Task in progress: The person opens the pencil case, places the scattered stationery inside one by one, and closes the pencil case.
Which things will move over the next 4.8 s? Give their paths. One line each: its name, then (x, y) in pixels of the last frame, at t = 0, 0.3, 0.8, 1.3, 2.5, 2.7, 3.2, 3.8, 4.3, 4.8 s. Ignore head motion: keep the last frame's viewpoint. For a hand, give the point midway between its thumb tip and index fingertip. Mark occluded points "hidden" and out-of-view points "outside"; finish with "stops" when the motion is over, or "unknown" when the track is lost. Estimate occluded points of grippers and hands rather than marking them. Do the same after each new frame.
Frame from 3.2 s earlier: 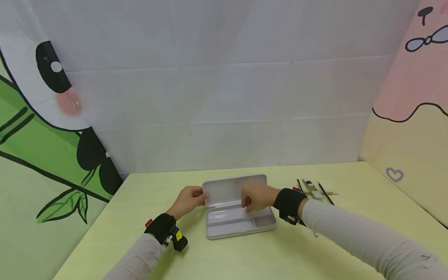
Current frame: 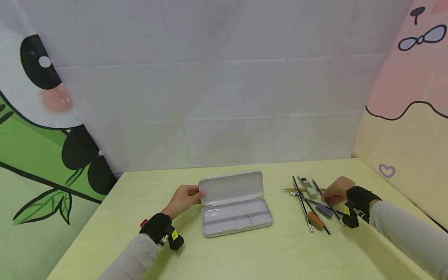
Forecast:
black striped pencil: (328, 201) (329, 196) (322, 179) (306, 168) (258, 175) (253, 181) (244, 190) (237, 206) (236, 215) (236, 216)
right hand: (318, 196) (318, 190) (310, 176) (293, 163) (247, 176) (241, 181) (230, 190) (226, 208) (226, 214) (227, 214)

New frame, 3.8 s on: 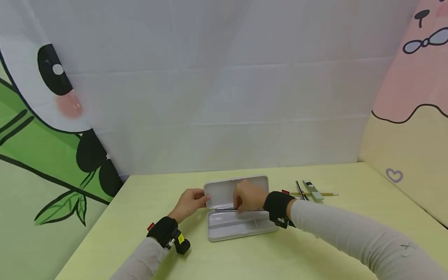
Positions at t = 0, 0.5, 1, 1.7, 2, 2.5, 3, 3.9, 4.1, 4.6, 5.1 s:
black striped pencil: (242, 209) (241, 217) stops
thin black paintbrush: (305, 205) (305, 205) (305, 205) (305, 205) (305, 205) (305, 205) (305, 205) (305, 208) (306, 207) (305, 205) (298, 191)
right hand: (231, 211) (231, 217) (232, 217) (235, 214) (245, 210) (265, 201) (289, 196) (299, 203) (298, 203) (297, 200) (290, 185)

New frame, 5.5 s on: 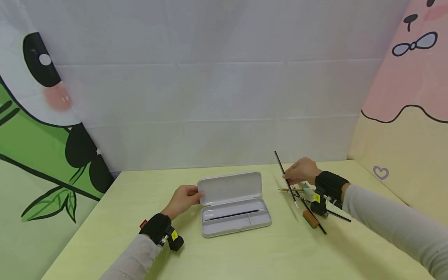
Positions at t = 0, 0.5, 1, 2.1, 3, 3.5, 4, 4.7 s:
thin black paintbrush: (286, 180) (276, 174) (262, 176) (241, 189) (237, 203) (236, 210) (235, 213) (234, 213)
right hand: (277, 175) (268, 173) (254, 177) (233, 189) (229, 202) (227, 209) stops

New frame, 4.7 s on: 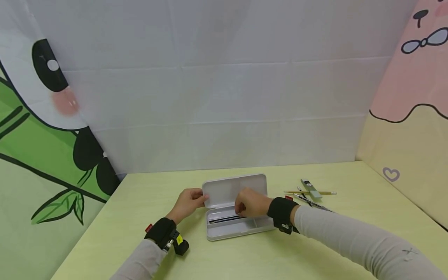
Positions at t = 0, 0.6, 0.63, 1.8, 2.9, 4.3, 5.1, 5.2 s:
purple eraser: (328, 215) (328, 215) (328, 215) (328, 215) (329, 214) (309, 198) (269, 206) (264, 210)
right hand: (232, 213) (246, 205) (247, 204) (291, 191) (315, 209) (293, 196) (259, 206) (255, 209)

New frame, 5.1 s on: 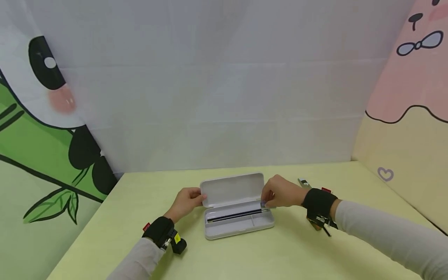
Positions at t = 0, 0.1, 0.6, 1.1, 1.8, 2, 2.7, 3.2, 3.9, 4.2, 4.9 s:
purple eraser: (267, 205) (262, 208) (259, 215) stops
orange eraser: (314, 223) (314, 223) (314, 223) (314, 223) (314, 223) (314, 223) (314, 223) (314, 223) (315, 220) (313, 219) (295, 205)
right hand: (258, 205) (254, 207) (250, 213) (249, 217) (248, 217) (249, 218) (270, 206) (289, 209) (305, 218) (302, 217) (284, 205)

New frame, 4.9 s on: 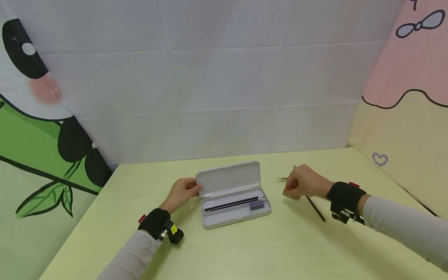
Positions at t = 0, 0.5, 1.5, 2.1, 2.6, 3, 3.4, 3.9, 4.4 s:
orange eraser: (291, 194) (277, 196) (257, 206) stops
right hand: (280, 193) (266, 197) (249, 207) (250, 209) (250, 209) (249, 210) (251, 208) (275, 186) (298, 181)

